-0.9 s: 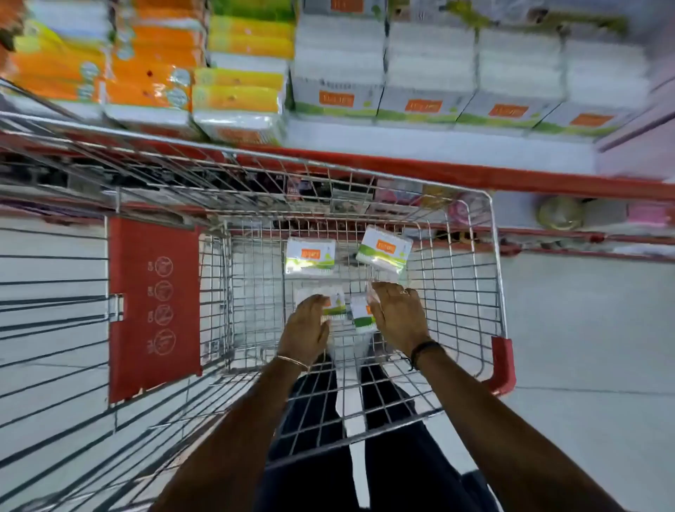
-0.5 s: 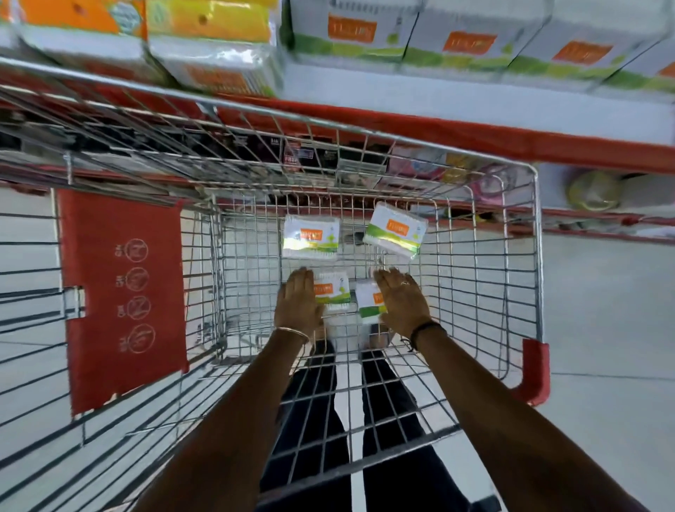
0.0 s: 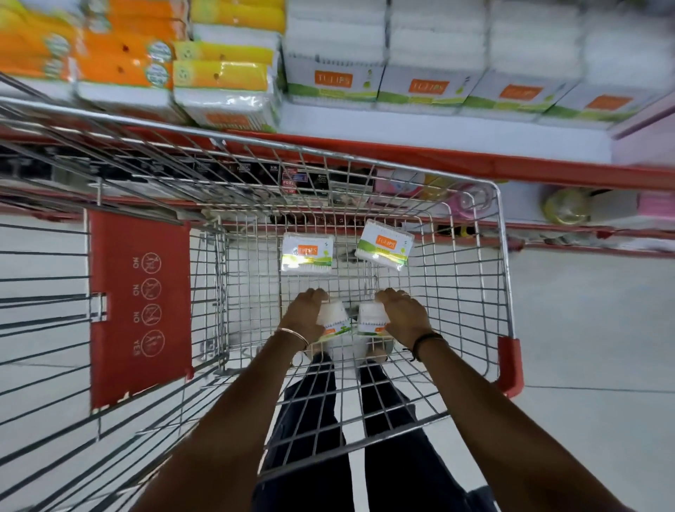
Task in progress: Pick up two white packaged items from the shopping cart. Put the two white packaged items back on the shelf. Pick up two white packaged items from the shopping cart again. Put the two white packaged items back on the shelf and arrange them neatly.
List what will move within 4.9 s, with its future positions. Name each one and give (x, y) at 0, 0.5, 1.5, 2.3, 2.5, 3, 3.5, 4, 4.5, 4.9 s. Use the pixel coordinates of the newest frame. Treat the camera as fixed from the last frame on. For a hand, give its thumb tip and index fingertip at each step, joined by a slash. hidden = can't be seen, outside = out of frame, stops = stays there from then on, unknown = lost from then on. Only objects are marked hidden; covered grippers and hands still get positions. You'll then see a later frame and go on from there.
white Tulips cotton swab pack: (328, 319) (349, 270) (342, 97) (333, 95) stops
white Tulips cotton swab pack: (377, 318) (421, 270) (427, 102) (434, 106) stops
white Tulips cotton swab pack: (307, 253) (307, 253) (307, 253) (307, 253) (307, 253) (315, 253) (337, 263) (485, 206) outside (616, 104)
white Tulips cotton swab pack: (384, 245) (384, 245) (384, 245) (384, 245) (380, 238) (377, 253) (388, 267) (541, 196) (672, 114) (633, 118)
left hand: (320, 328)/(323, 300) (347, 290)/(340, 250) (320, 117)/(349, 61) (316, 238)/(316, 223) (313, 264)/(307, 226) (306, 264)/(307, 238) (319, 276)/(331, 246) (403, 213)/(433, 152) (555, 156)/(609, 81) (525, 145)/(573, 77)
right hand: (390, 325)/(378, 295) (437, 286)/(427, 242) (455, 123)/(437, 68) (394, 239)/(397, 220) (383, 247)/(387, 231) (383, 265)/(391, 240) (400, 280)/(394, 249) (553, 224)/(562, 165) outside (661, 137)/(637, 87)

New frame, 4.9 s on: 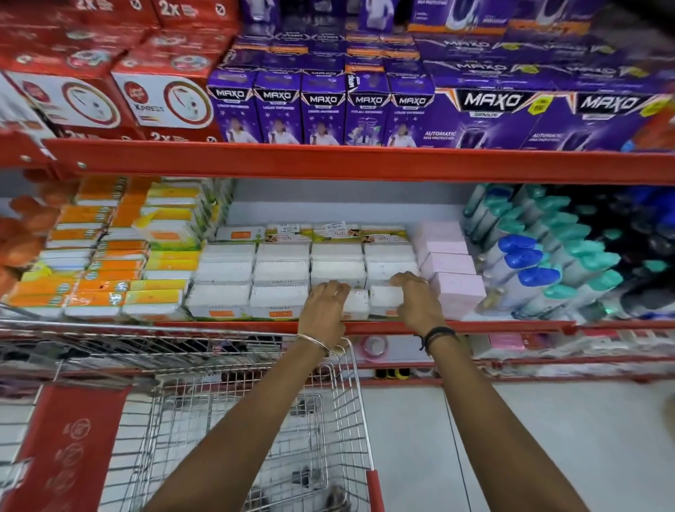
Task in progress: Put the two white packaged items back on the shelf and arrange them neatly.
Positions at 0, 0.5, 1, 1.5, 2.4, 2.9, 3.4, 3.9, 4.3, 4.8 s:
left hand: (331, 320)/(347, 283) (337, 312)/(345, 285) (341, 294)/(324, 312) (341, 287)/(324, 308) (218, 294)/(209, 315) (216, 288)/(205, 315) (242, 274)/(238, 251) (243, 275)/(239, 249) (303, 289)/(299, 258) (305, 288)/(300, 261)
right hand: (409, 309)/(390, 283) (402, 309)/(392, 280) (400, 297)/(402, 311) (394, 289)/(403, 299) (277, 300)/(280, 303) (275, 289)/(283, 305) (258, 271)/(280, 249) (272, 268)/(287, 243) (316, 270)/(331, 246) (315, 274)/(325, 245)

